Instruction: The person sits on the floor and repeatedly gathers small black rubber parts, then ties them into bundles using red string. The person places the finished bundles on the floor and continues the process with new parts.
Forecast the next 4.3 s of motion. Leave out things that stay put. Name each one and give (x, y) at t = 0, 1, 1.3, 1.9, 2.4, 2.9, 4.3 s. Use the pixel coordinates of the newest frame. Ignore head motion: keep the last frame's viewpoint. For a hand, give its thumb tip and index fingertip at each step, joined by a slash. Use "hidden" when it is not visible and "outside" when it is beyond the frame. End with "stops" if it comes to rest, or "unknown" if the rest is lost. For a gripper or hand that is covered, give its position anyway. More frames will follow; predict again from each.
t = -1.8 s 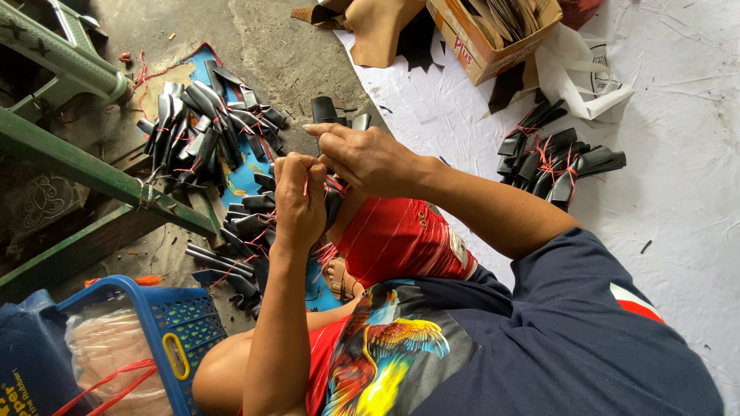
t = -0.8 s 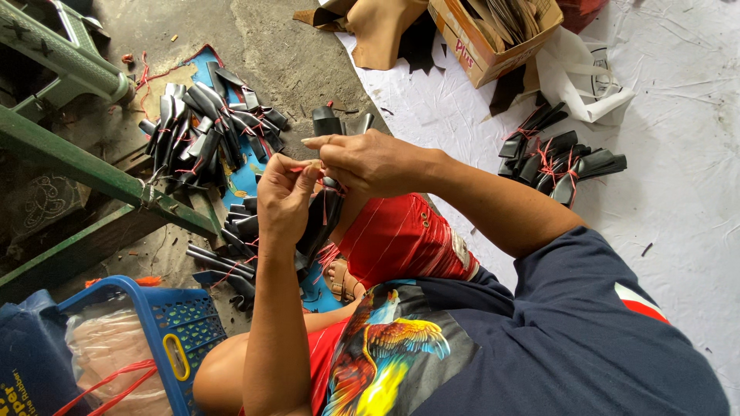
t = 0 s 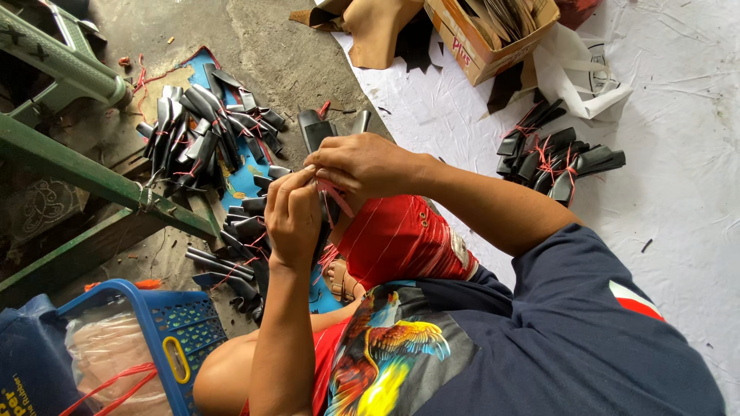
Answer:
bundle of black rubber parts: (324, 173) (334, 193) (332, 194) (336, 199) (343, 203) (349, 192) (359, 189)
left hand: (314, 178)/(315, 184) (301, 187)/(290, 196) (301, 178)/(304, 177) (304, 181)/(293, 185) (330, 181)/(332, 203) (344, 205)/(350, 207) (346, 195)/(347, 191)
right hand: (317, 170)/(315, 171) (382, 192)/(377, 200) (384, 202)/(378, 207) (381, 225)/(370, 213) (367, 243)/(361, 237) (341, 179)/(354, 200) (359, 194)/(357, 194)

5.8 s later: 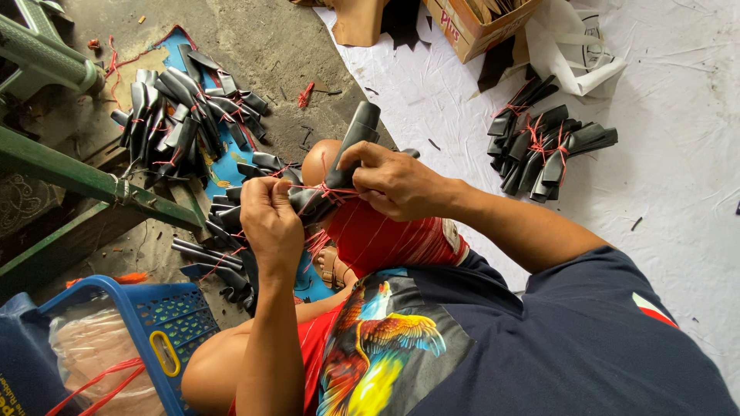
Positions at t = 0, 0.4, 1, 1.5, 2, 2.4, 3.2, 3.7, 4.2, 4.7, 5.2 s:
bundle of black rubber parts: (332, 187) (339, 189) (358, 194) (541, 119) hidden hidden hidden hidden hidden hidden hidden
bundle of black rubber parts: hidden hidden hidden hidden (242, 212) (242, 212) (214, 218) (213, 225) (198, 224) (207, 212) (191, 220)
left hand: (280, 180)/(283, 189) (338, 235)/(315, 189) (362, 195)/(373, 178) (248, 214)/(222, 196) (181, 221)/(171, 221) (192, 219)/(182, 222) (235, 212)/(225, 213) (230, 218)/(222, 220) (222, 219)/(215, 223) (233, 219)/(224, 209) (198, 222)/(206, 216)
right hand: (353, 192)/(363, 193) (364, 207)/(328, 162) (382, 203)/(377, 195) (524, 131)/(570, 112) (400, 63)/(404, 53) (285, 168)/(292, 160) (217, 206)/(220, 203) (245, 141)/(252, 137) (254, 125)/(255, 117) (234, 211)/(231, 205) (221, 229)/(214, 215)

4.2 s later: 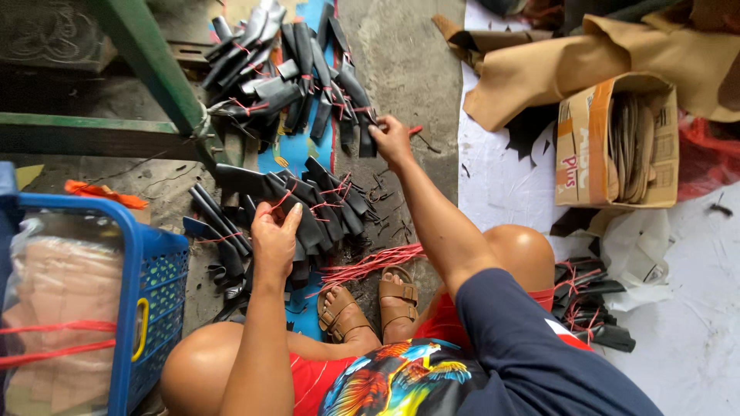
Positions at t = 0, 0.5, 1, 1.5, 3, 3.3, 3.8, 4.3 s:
bundle of black rubber parts: (275, 196) (295, 194) (282, 197) (232, 203) (91, 252) (73, 254) (89, 240) (260, 204)
left hand: (302, 207)/(291, 207) (313, 215)/(310, 200) (287, 203)/(291, 198) (237, 202)/(243, 198) (122, 236)/(110, 243) (98, 242)/(90, 245) (114, 236)/(111, 240) (282, 215)/(269, 216)
right hand: (368, 127)/(373, 120) (325, 213)/(324, 203) (306, 225)/(310, 209) (293, 147)/(296, 151) (207, 220)/(200, 210) (266, 238)/(271, 224) (245, 233)/(261, 231) (278, 212)/(275, 196)

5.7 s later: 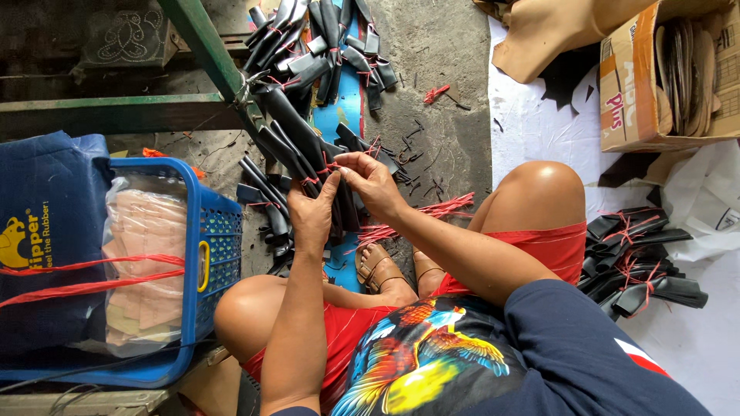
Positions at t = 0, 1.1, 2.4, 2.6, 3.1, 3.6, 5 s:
bundle of black rubber parts: (314, 171) (306, 170) (261, 180) (260, 181) (315, 178) (345, 194) (467, 209)
red string: hidden hidden (410, 222) (408, 219) (345, 164) (344, 200) (462, 209)
left hand: (339, 171)/(320, 165) (305, 166)/(324, 168) (280, 165)/(287, 173) (286, 167)/(290, 174) (319, 187)/(321, 170) (322, 184)/(338, 174) (456, 189)/(447, 196)
right hand: (340, 168)/(336, 156) (319, 214)/(319, 167) (392, 215)/(394, 219) (395, 218)/(393, 220) (363, 168)/(361, 166) (345, 187)/(348, 186) (481, 188)/(483, 189)

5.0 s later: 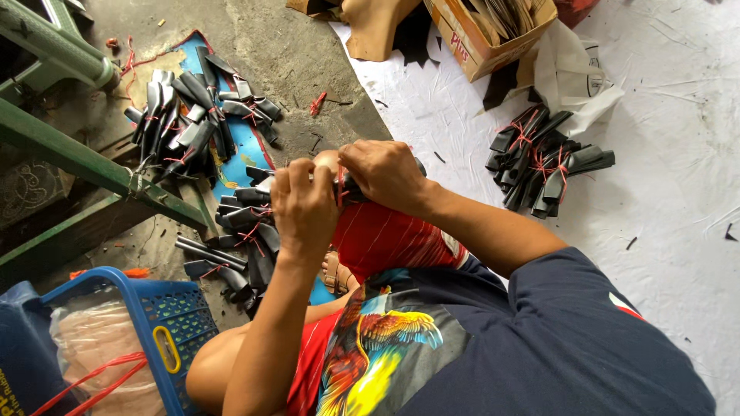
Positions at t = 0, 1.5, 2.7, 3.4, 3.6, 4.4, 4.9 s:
bundle of black rubber parts: (343, 185) (335, 194) (334, 190) (340, 190) (341, 193) (328, 199) (343, 195)
red string: (340, 187) (328, 193) (334, 203) (341, 199) (342, 194) (324, 191) (332, 198)
left hand: (327, 174)/(322, 183) (313, 192)/(325, 198) (328, 192)/(331, 194) (332, 192)/(338, 197) (330, 191)/(336, 198) (297, 191)/(298, 201) (329, 188)/(336, 199)
right hand: (342, 163)/(346, 163) (349, 201)/(350, 203) (337, 187)/(335, 185) (341, 201)/(354, 196) (342, 179)/(355, 181) (360, 177)/(371, 174) (337, 255)/(340, 245)

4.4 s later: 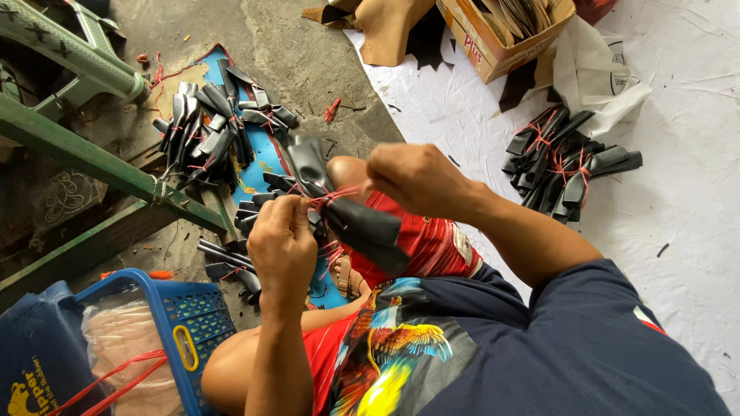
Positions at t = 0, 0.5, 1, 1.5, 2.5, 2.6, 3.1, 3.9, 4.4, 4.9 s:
bundle of black rubber parts: (333, 206) (350, 201) (354, 215) (356, 206) (355, 203) (358, 203) (357, 205) (370, 197) (353, 196) (362, 207)
red string: (330, 198) (339, 204) (355, 212) (336, 204) (349, 204) (351, 201) (351, 203) (353, 197) (347, 198) (358, 212)
left hand: (303, 198)/(305, 207) (335, 195)/(342, 205) (356, 219)/(359, 223) (339, 207)/(347, 214) (343, 207)/(345, 213) (347, 208)/(349, 208) (346, 208)/(348, 210) (347, 211)/(353, 219) (319, 199)/(326, 205) (361, 233)/(340, 200)
right hand: (364, 184)/(375, 181) (344, 260)/(347, 250) (344, 204)/(352, 197) (350, 190)/(351, 177) (359, 209)/(357, 211) (360, 207)/(360, 210) (357, 209)/(357, 206) (355, 213)/(357, 215) (397, 202)/(389, 202) (396, 202)/(373, 156)

